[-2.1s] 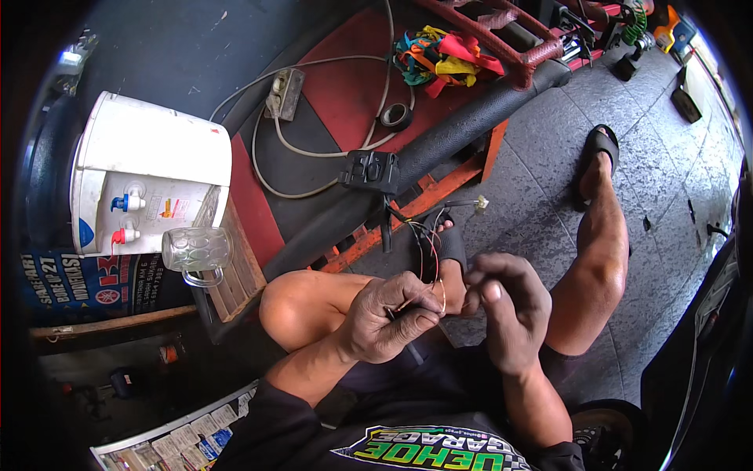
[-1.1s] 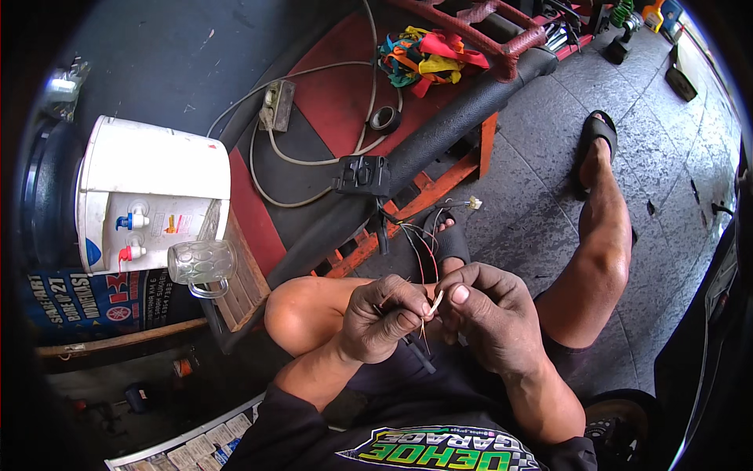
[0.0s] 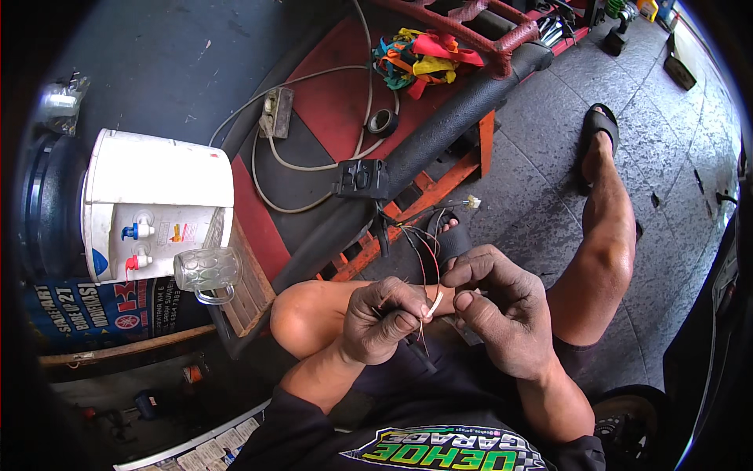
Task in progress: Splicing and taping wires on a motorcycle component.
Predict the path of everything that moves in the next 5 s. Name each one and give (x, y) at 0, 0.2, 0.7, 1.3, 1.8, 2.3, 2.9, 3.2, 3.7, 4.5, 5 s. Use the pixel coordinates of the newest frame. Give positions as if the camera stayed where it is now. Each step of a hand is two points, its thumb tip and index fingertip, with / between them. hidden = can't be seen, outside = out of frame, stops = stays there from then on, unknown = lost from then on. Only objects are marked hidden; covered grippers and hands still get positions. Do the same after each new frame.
black-handled scissors: (426, 357) (426, 357) hidden hidden hidden hidden (421, 351) (466, 330) (471, 302) (527, 289) (551, 287)
left hand: (406, 320)/(416, 316) (408, 324)/(421, 317) (414, 325)/(422, 317) (416, 318)/(420, 307) (426, 316)/(425, 305) (405, 286)/(414, 280) (411, 286)/(421, 282) (411, 282)/(423, 276) (444, 301)/(453, 291) (441, 309)/(444, 301) (431, 307)/(437, 301)
right hand: (459, 296)/(449, 282) (447, 297)/(438, 296) (445, 293)/(433, 306) (454, 323)/(454, 317) (427, 342)/(446, 304) (434, 341)/(437, 328) (412, 372)/(412, 364) (453, 366)/(476, 342) (460, 327)/(486, 298) (477, 316)/(491, 289) (493, 312)/(528, 266)

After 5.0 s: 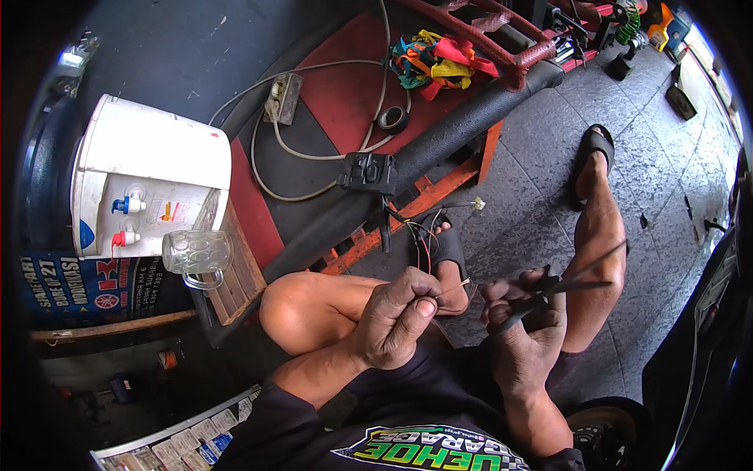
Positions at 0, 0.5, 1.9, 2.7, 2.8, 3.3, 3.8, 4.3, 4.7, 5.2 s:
black-handled scissors: (549, 291) (556, 293) (542, 302) (528, 269) (528, 269) (530, 266) (531, 267) (532, 265) (530, 266) (533, 271)
left hand: (433, 304)/(438, 299) (435, 297)/(441, 289) (440, 298)/(449, 286) (444, 306)/(447, 298) (445, 307)/(448, 298) (448, 312)/(453, 299) (448, 311)/(453, 298) (443, 309)/(451, 298) stops
right hand: (493, 312)/(527, 271) (501, 309)/(536, 274) (485, 314)/(516, 278) (487, 293)/(502, 264) (488, 293)/(502, 264) (493, 292)/(508, 261) (496, 294)/(509, 263) (494, 294)/(507, 262) (494, 293)/(509, 262) (492, 294)/(514, 265)

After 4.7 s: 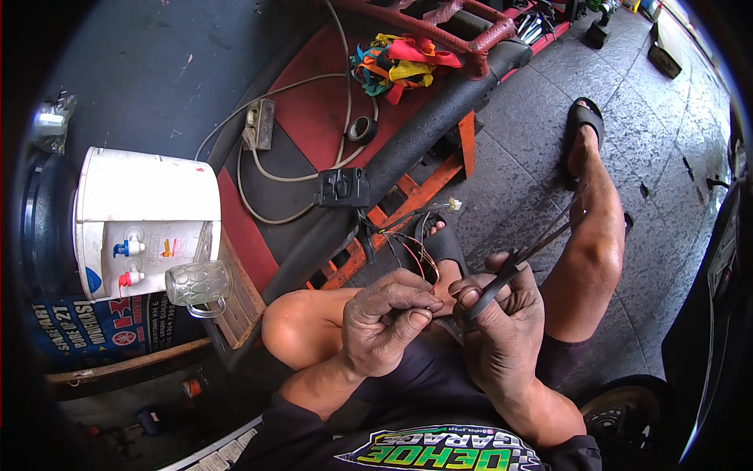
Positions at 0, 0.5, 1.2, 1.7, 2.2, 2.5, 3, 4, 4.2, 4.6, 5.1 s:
black-handled scissors: (513, 263) (516, 267) (515, 265) (519, 272) (496, 311) (471, 317) (469, 309) (512, 268) (514, 266) (518, 257) (505, 269)
left hand: (427, 314)/(433, 302) (428, 310)/(433, 298) (429, 311)/(433, 299) (423, 303)/(428, 292) (418, 292)/(424, 283) (438, 298)/(444, 284) (448, 311)/(453, 297) (428, 303)/(434, 300) (421, 309)/(429, 307) (410, 314)/(411, 311) (420, 341)/(420, 334)
right hand: (475, 296)/(493, 260) (473, 296)/(498, 262) (473, 292)/(497, 258) (468, 300)/(499, 264) (443, 337)/(483, 287) (454, 344)/(486, 308) (456, 334)/(483, 312) (500, 285)/(513, 277) (507, 275)/(512, 272) (513, 259)/(517, 257) (440, 339)/(438, 316)

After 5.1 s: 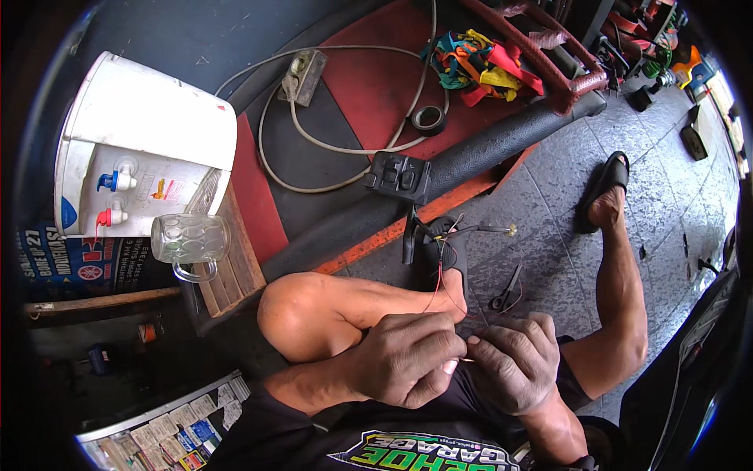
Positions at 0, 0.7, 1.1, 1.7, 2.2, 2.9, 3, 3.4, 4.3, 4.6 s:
left hand: (455, 359)/(456, 352) (457, 358)/(465, 351) (452, 363)/(467, 355) (456, 364)/(469, 356) (457, 364)/(466, 357) (456, 361)/(465, 353) (460, 360)/(467, 352) (463, 355)/(472, 347) stops
right hand: (466, 357)/(478, 337) (475, 376)/(495, 349) (496, 364)/(485, 385) (489, 363)/(483, 378) (477, 370)/(494, 363) (474, 373)/(492, 368) (472, 373)/(487, 370) (470, 380)/(474, 382) (477, 371)/(490, 357) (478, 372)/(498, 355)

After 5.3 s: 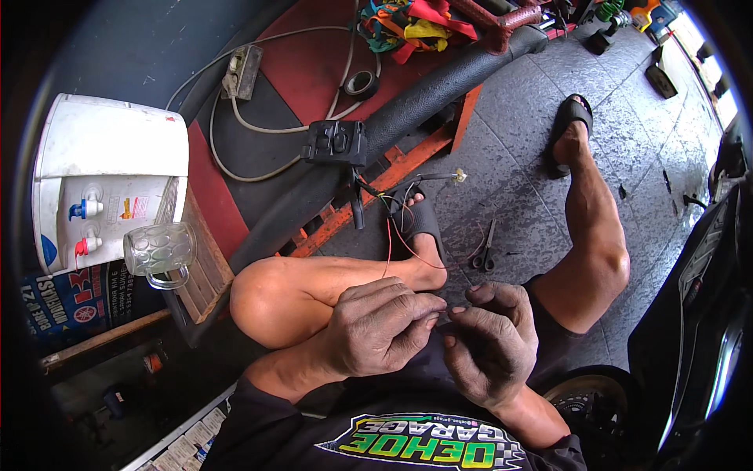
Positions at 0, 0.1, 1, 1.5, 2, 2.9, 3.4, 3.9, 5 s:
black-handled scissors: (486, 250) (486, 250) (488, 252) (494, 260) (472, 321) (487, 313) (483, 249) (501, 253) (486, 255)
left hand: (432, 315)/(436, 303) (432, 313)/(436, 302) (410, 281)/(409, 272) (410, 283)/(411, 274) (424, 290)/(425, 281) (440, 311)/(439, 303) (424, 298)/(425, 291) (421, 311)/(423, 301) (446, 376)/(466, 368)
right hand: (448, 333)/(458, 306) (445, 336)/(455, 308) (481, 264)/(495, 270) (490, 246)/(489, 250) (467, 366)/(493, 324) (468, 330)/(477, 322) (480, 265)/(492, 273) (495, 268)/(501, 261) (471, 310)/(454, 302)

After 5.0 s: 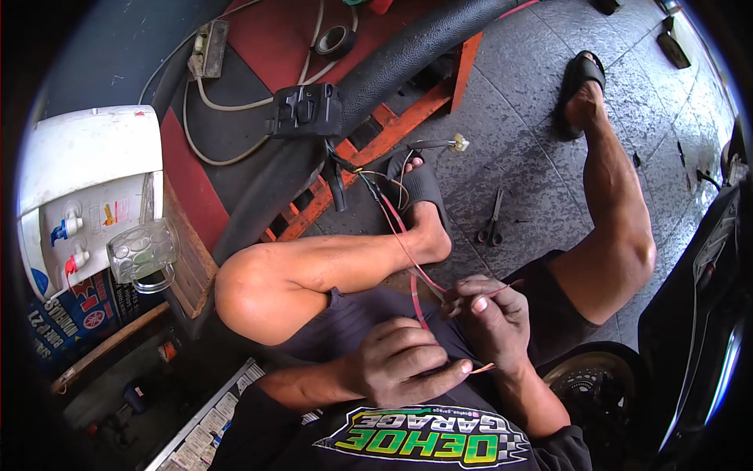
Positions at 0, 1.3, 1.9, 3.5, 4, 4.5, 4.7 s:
black handlebar switch with wiring harness: (369, 179) (377, 171) (377, 166) (369, 164) (345, 167) (356, 171) (357, 171)
left hand: (448, 371)/(469, 365) (373, 179)/(402, 189) (376, 172)/(403, 183) (376, 196)/(408, 195) (338, 180)/(326, 167) (344, 177)/(344, 170) (343, 178)/(346, 173)
right hand: (476, 297)/(457, 287) (474, 310)/(466, 302) (524, 318)/(475, 326) (466, 216)/(485, 144) (373, 192)/(372, 172) (363, 190)/(364, 208) (364, 191)/(359, 214)

